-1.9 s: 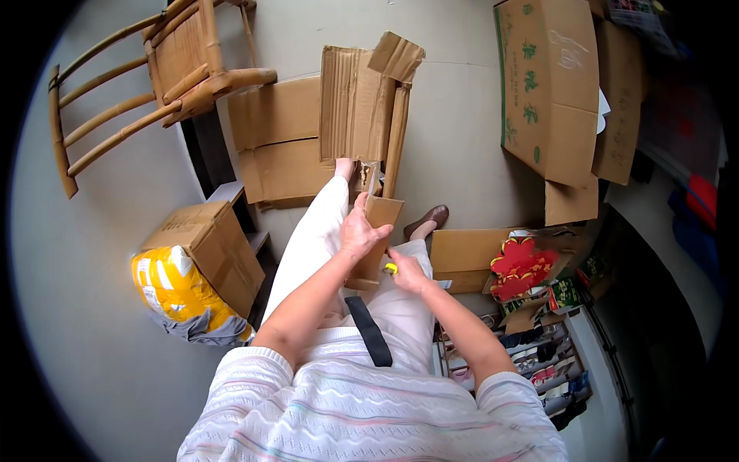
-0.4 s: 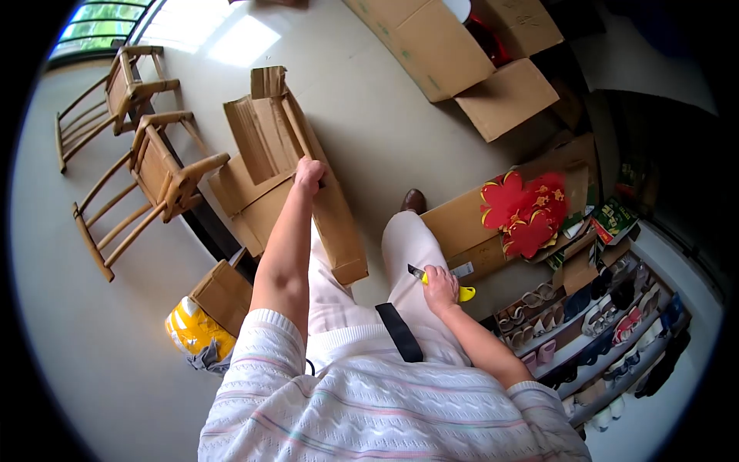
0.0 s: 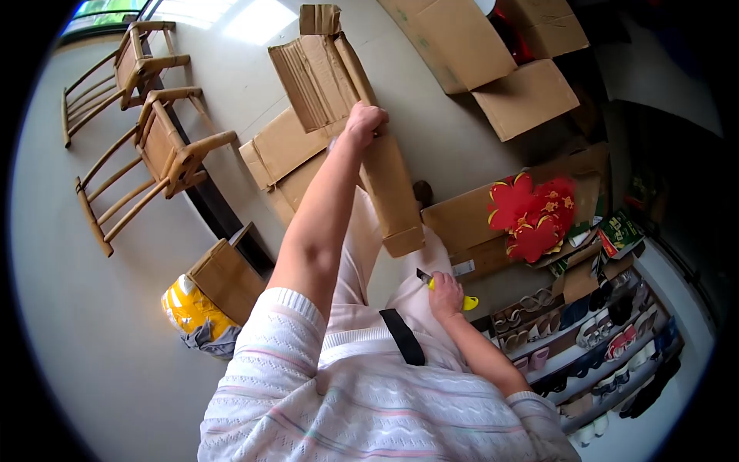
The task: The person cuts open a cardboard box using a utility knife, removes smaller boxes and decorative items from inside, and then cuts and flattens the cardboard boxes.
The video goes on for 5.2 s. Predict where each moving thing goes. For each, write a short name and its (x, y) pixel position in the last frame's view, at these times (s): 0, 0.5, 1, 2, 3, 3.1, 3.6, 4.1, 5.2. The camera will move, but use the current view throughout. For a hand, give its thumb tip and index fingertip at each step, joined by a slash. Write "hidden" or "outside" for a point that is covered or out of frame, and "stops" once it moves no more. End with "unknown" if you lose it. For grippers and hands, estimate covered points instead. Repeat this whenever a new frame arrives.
long flat cardboard box: (341, 141) (306, 160) (296, 164) (296, 170) (294, 172) (292, 172) (302, 163) (334, 153) (322, 157)
yellow utility knife: (443, 290) (403, 295) (409, 295) (397, 295) (402, 292) (403, 292) (423, 298) (479, 304) (496, 148)
left hand: (379, 129)/(381, 123) (296, 169)/(282, 169) (287, 174)/(278, 177) (273, 187)/(254, 193) (278, 182)/(258, 187) (280, 181)/(256, 184) (291, 201)/(267, 198) (355, 218)/(360, 213) (377, 302)/(379, 296)
right hand: (433, 285)/(435, 278) (392, 290)/(395, 283) (398, 292)/(399, 281) (386, 293)/(387, 282) (390, 289)/(392, 279) (391, 289)/(393, 280) (412, 295)/(415, 286) (466, 306)/(476, 294) (477, 156)/(496, 130)

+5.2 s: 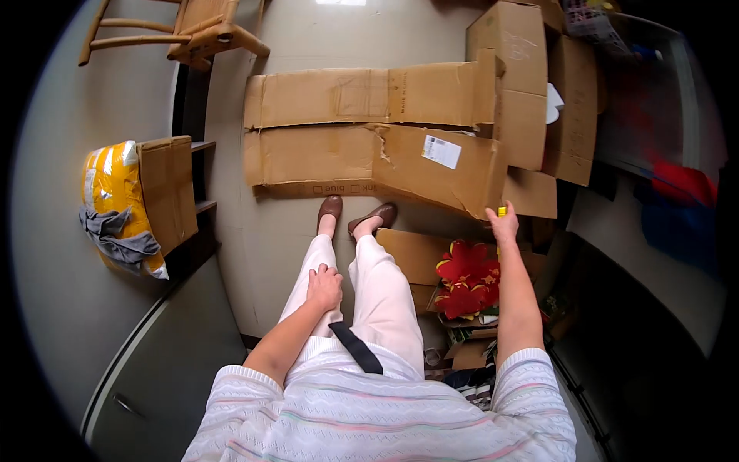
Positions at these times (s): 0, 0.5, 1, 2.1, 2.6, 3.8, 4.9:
long flat cardboard box: (375, 129) (354, 128) (334, 130) (334, 130) (343, 135) hidden (334, 134)
yellow utility knife: (502, 213) (481, 197) (398, 284) (386, 284) (396, 277) (379, 179) (386, 194)
left hand: (336, 287)/(338, 282) (327, 287)/(329, 286) (322, 286)/(323, 286) (320, 176)/(323, 171) (333, 136)/(328, 127) unknown
right hand: (487, 209)/(508, 201) (471, 201)/(478, 192) (394, 288)/(397, 277) (382, 285)/(378, 275) (395, 276)/(392, 267) (377, 181)/(367, 165) (384, 193)/(374, 178)

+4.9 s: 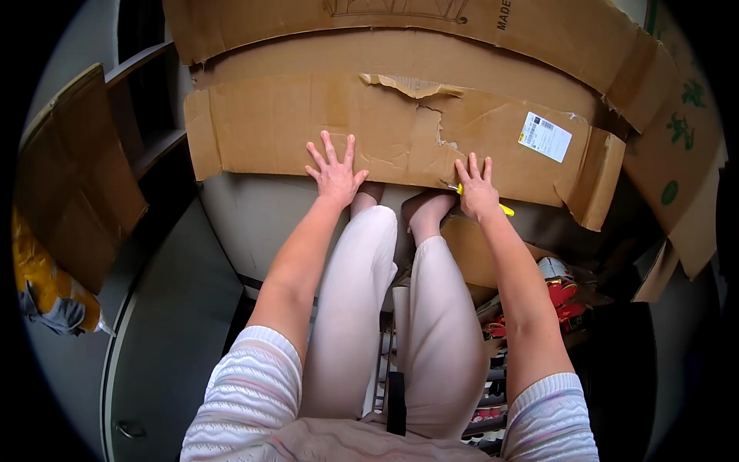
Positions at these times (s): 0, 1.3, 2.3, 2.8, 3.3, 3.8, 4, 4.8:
yellow utility knife: (476, 198) (461, 377) (455, 370) (448, 419) outside outside outside outside
left hand: (365, 173)/(351, 137) (348, 180)/(358, 145) (325, 226)/(332, 199) (280, 375)/(282, 356) (273, 389)/(278, 372) (266, 394)/(265, 373) (252, 390)/(250, 369) (200, 365)/(197, 344)
right hand: (473, 195)/(460, 161) (459, 370)/(457, 358) (453, 367)/(453, 364) (441, 416)/(445, 411) outside outside outside outside

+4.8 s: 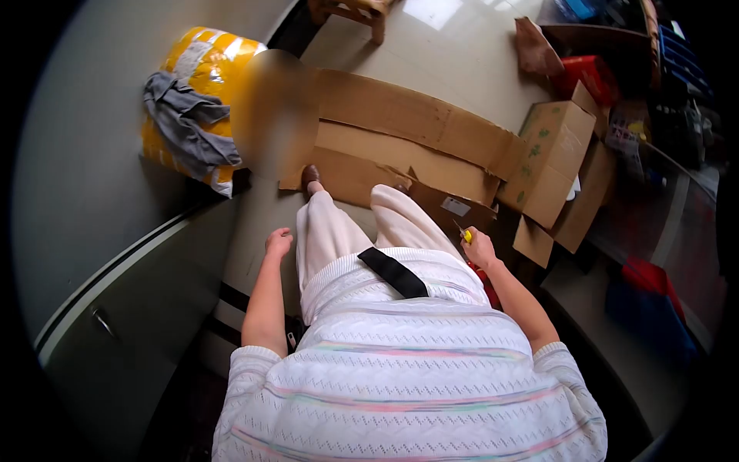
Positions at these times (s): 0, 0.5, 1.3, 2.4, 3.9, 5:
yellow utility knife: (468, 237) (500, 280) (528, 278) (536, 287) (527, 241) (527, 100)
left hand: (291, 238)/(288, 230) (320, 226)/(317, 218) (371, 223)/(366, 214) (406, 223)/(402, 215) (362, 219)/(358, 212) (376, 150)/(373, 148)
right hand: (463, 241)/(466, 236) (496, 284)/(498, 282) (524, 281)/(523, 279) (533, 287)/(531, 285) (522, 240)/(520, 238) (519, 102)/(520, 102)

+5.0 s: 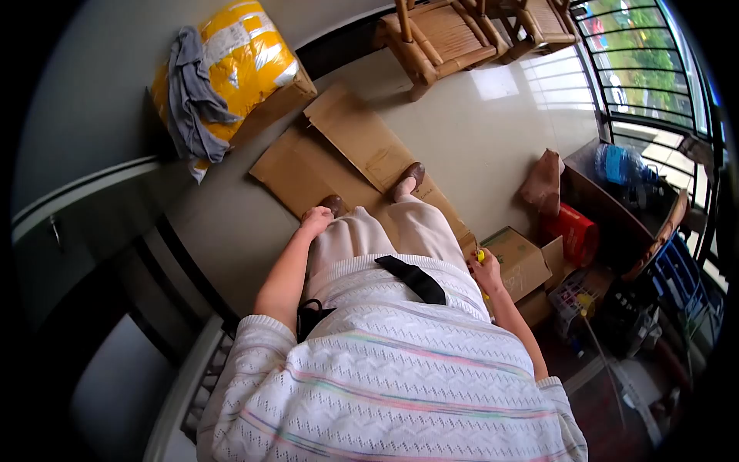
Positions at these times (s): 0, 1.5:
yellow utility knife: (480, 259) (404, 328)
left hand: (329, 220)/(330, 214) (300, 293)/(300, 287)
right hand: (471, 257)/(473, 255) (397, 330)/(403, 324)

